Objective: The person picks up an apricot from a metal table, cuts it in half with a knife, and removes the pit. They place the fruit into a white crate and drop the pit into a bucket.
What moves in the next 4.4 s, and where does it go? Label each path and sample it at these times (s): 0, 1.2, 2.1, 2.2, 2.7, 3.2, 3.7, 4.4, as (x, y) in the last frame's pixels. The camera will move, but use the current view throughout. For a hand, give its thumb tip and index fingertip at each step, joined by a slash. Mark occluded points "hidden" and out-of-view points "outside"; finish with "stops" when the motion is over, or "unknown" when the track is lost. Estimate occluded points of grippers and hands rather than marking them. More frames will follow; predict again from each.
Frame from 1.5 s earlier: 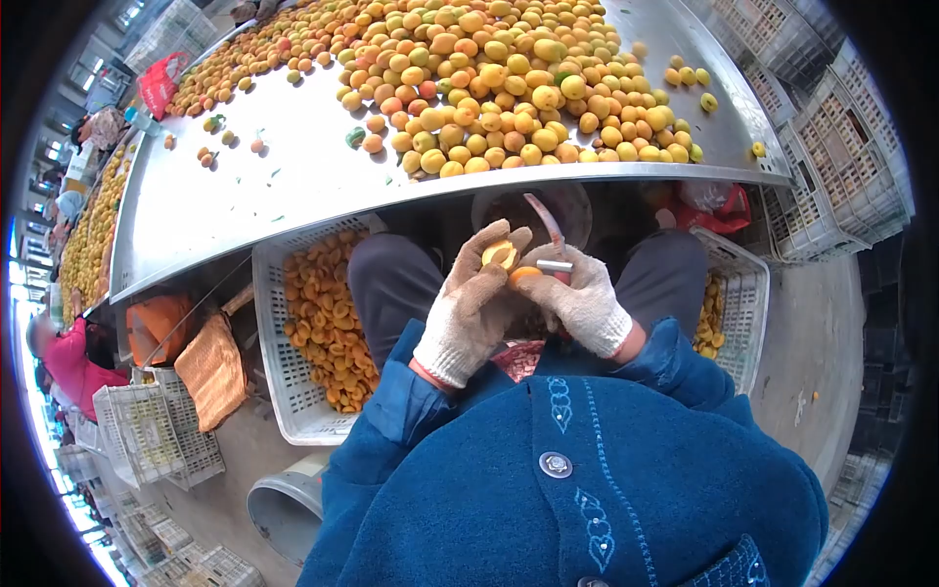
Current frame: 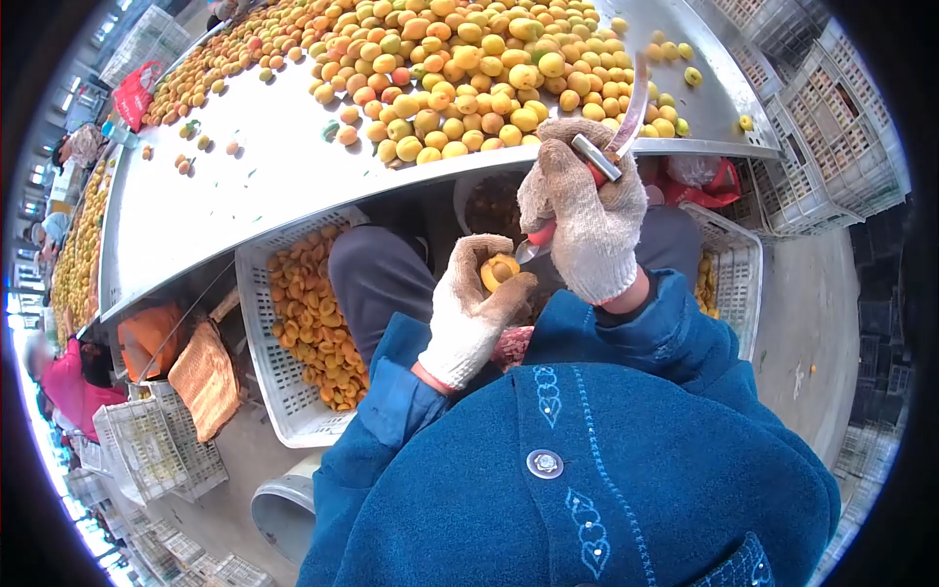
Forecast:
curved knife with red handle: (605, 158) (592, 177) (548, 208) (552, 204) (520, 225) (517, 48) (458, 52) (503, 193)
yellow-orange apricot: (499, 271) (511, 274) (517, 296) (513, 293) (291, 270) hidden hidden hidden
yellow apricot: hidden hidden hidden hidden hidden hidden (449, 68) (431, 227)
left hand: (529, 280)/(508, 249) (535, 275)/(539, 272) (523, 252)/(539, 280) (522, 253)/(535, 271) (279, 250)/(284, 252) (313, 214)/(314, 205) (374, 174)/(376, 161) (397, 221)/(439, 198)
right hand: (542, 151)/(544, 131) (582, 142)/(565, 157) (522, 226)/(522, 222) (524, 218)/(526, 220) (504, 247)/(508, 255) (499, 73)/(518, 57) (456, 77)/(465, 61) (498, 209)/(486, 217)

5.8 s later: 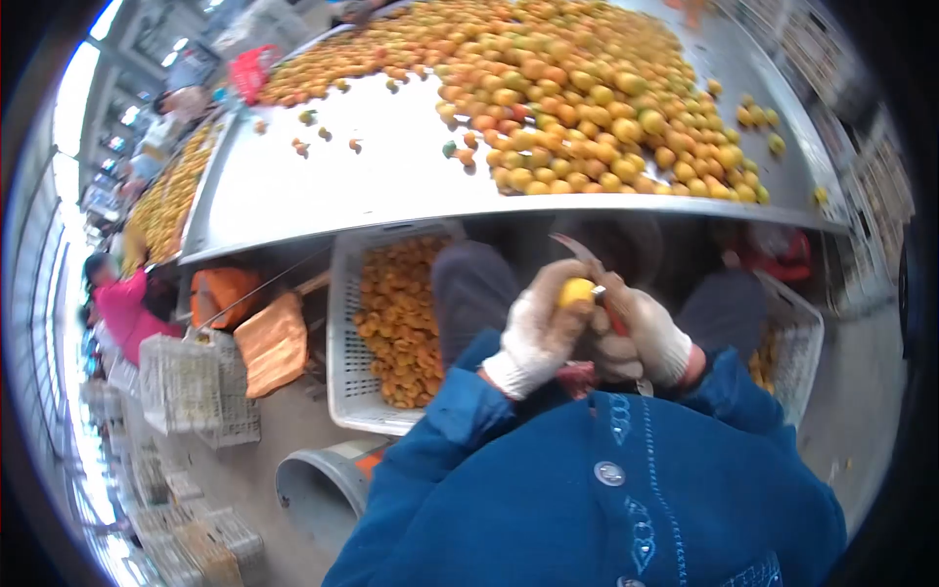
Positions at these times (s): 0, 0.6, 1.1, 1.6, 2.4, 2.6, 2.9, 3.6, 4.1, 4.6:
curved knife with red handle: (603, 286) (605, 300) (597, 307) (585, 305) (580, 302) (582, 292) (585, 298) (579, 291) (580, 291) (564, 276)
yellow apricot: (577, 295) (559, 267) (562, 267) (561, 267) (558, 268) (560, 260) (560, 260) (556, 262) (558, 263) (534, 268)
left hand: (585, 300)/(585, 271) (551, 275)/(554, 234) (562, 276)/(556, 236) (566, 273)/(563, 235) (522, 243)/(573, 242) (538, 250)/(559, 230) (527, 242)/(580, 244) (542, 248)/(567, 240) (528, 242)/(575, 244) (548, 257)/(553, 242)
right hand: (615, 271)/(604, 326) (593, 321)/(588, 319) (584, 329)/(583, 322) (568, 323)/(577, 313) (560, 312)/(572, 295) (564, 307)/(574, 288) (567, 308)/(575, 282) (564, 305)/(570, 289) (569, 307)/(576, 289) (563, 299)/(563, 289)

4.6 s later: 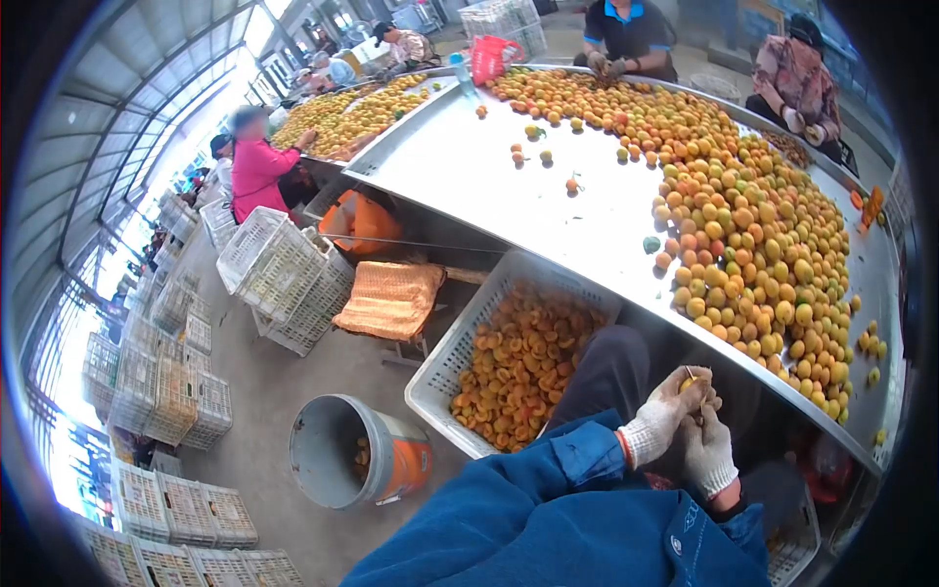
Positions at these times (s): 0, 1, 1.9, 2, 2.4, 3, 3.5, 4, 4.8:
curved knife with red handle: (698, 404) hidden (724, 430) (762, 411) (805, 391) (792, 393) (782, 411) (778, 418) (750, 420)
yellow apricot: (688, 386) (710, 404) (697, 390) (694, 398) (702, 432) (703, 444) (706, 460) (717, 450) (716, 440)
left hand: (704, 384)/(709, 374) (710, 410)/(722, 383) (694, 374)/(706, 361) (701, 387)/(709, 371) (713, 438)/(719, 417) (712, 455)/(718, 439) (710, 473)/(720, 453) (723, 465)/(724, 452) (723, 449)/(722, 441)
right hand: (688, 421)/(691, 413) (699, 429)/(729, 381) (701, 432)/(720, 396) (738, 413)/(742, 395) (780, 371)/(791, 354) (774, 380)/(777, 366) (778, 391)/(767, 392) (780, 400)/(768, 404) (723, 428)/(732, 425)

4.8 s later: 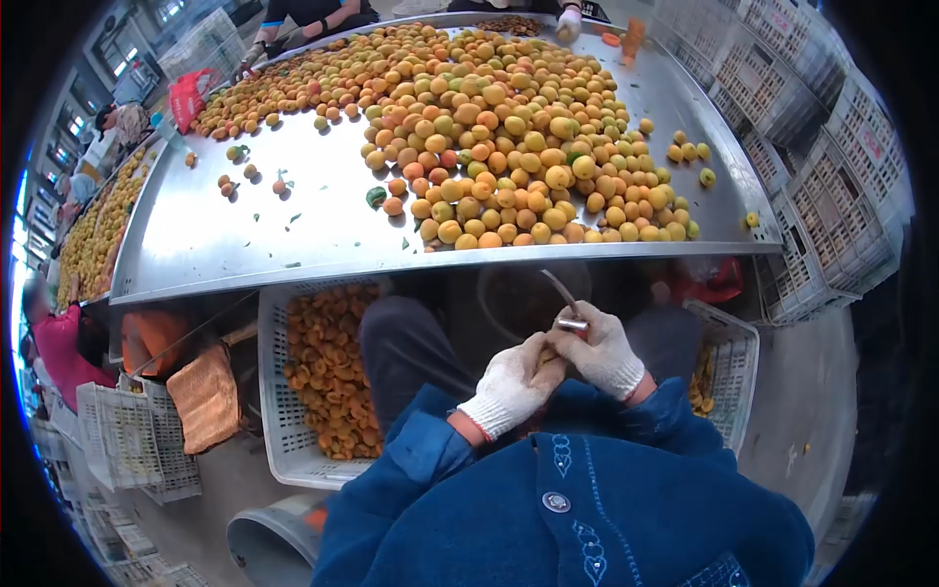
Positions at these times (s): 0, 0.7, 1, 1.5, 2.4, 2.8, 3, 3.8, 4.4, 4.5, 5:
curved knife with red handle: (574, 314) (570, 190) (519, 114) (532, 128) (553, 155) (513, 280) (574, 280) (544, 344) (533, 349) (531, 349) (543, 340)
large orange apricot: hidden hidden hidden hidden hidden (500, 262) (480, 296) (497, 342) (508, 348) (506, 349) (494, 338)
left hand: (560, 363)/(556, 352) (373, 273)/(373, 261) (476, 240)/(481, 232) (436, 230)/(455, 230) (439, 230)/(453, 232) (498, 269)/(501, 245) (465, 293)/(482, 273) (503, 362)/(501, 313) (527, 361)/(511, 326) (524, 364)/(513, 330) (480, 353)/(505, 315)
right hand: (546, 342)/(556, 330) (552, 208)/(563, 194) (512, 129)/(517, 116) (455, 115)/(457, 103) (535, 171)/(549, 151) (507, 289)/(511, 250) (544, 293)/(538, 294) (536, 368)/(534, 361) (519, 374)/(528, 361) (517, 372)/(523, 361) (550, 341)/(534, 384)

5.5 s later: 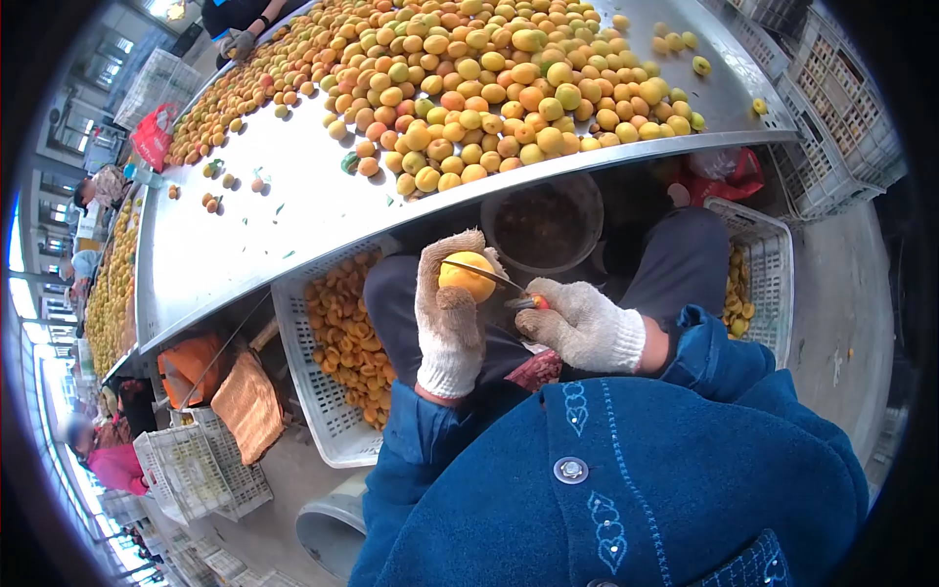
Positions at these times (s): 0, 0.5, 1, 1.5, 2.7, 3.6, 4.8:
curved knife with red handle: (527, 296) (516, 295) (502, 294) (503, 290) (516, 278) (523, 283) (538, 295)
large orange apricot: (467, 277) (457, 277) (464, 271) (466, 259) (480, 256) (491, 258) (504, 275)
left hand: (447, 302)/(473, 241) (465, 288)/(457, 243) (425, 273)/(478, 237) (417, 254)/(483, 223) (442, 258)/(479, 219) (439, 247)/(509, 243) (512, 276)/(512, 240)
right hand: (517, 320)/(522, 322) (501, 318)/(511, 313) (490, 320)/(496, 307) (491, 314)/(502, 297) (505, 306)/(517, 289) (513, 300)/(514, 272) (523, 316)/(508, 314)

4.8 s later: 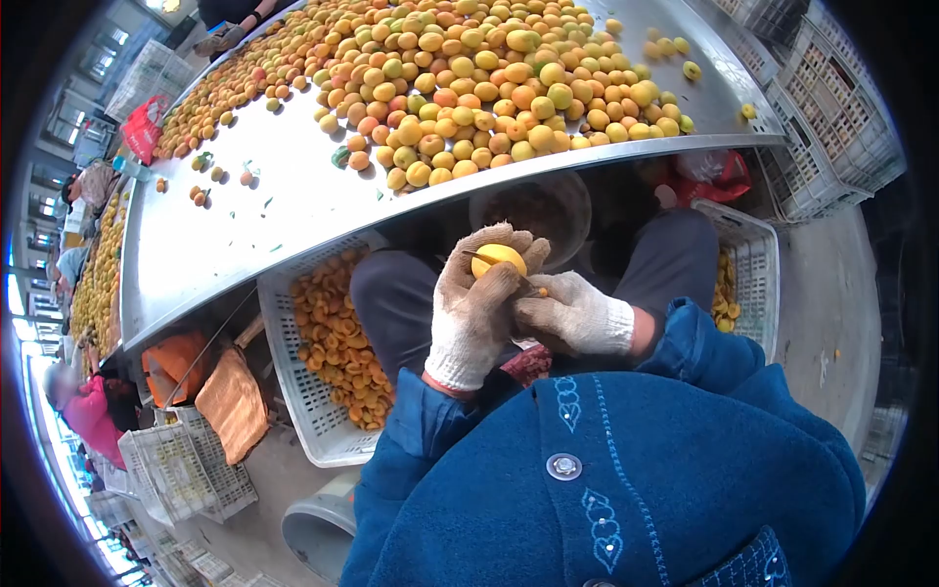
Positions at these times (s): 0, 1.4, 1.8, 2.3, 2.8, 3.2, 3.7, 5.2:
curved knife with red handle: (531, 286) (568, 248) (530, 308) (613, 151) (606, 176) (593, 153) (589, 162) (610, 176)
large orange apricot: (499, 264) (477, 265) (475, 262) (497, 288) (522, 296) (531, 307) (542, 315) (548, 299)
left hand: (507, 264)/(506, 231) (480, 272)/(473, 233) (456, 257)/(454, 228) (509, 290)/(499, 237) (533, 298)/(528, 248) (539, 303)/(536, 261) (552, 315)/(552, 273) (555, 289)/(556, 266)
right hand: (516, 306)/(500, 306) (544, 266)/(534, 240) (519, 316)/(516, 253) (563, 160)/(547, 140) (536, 189)/(535, 143) (554, 161)/(534, 139) (551, 158)/(541, 164) (581, 162)/(578, 176)

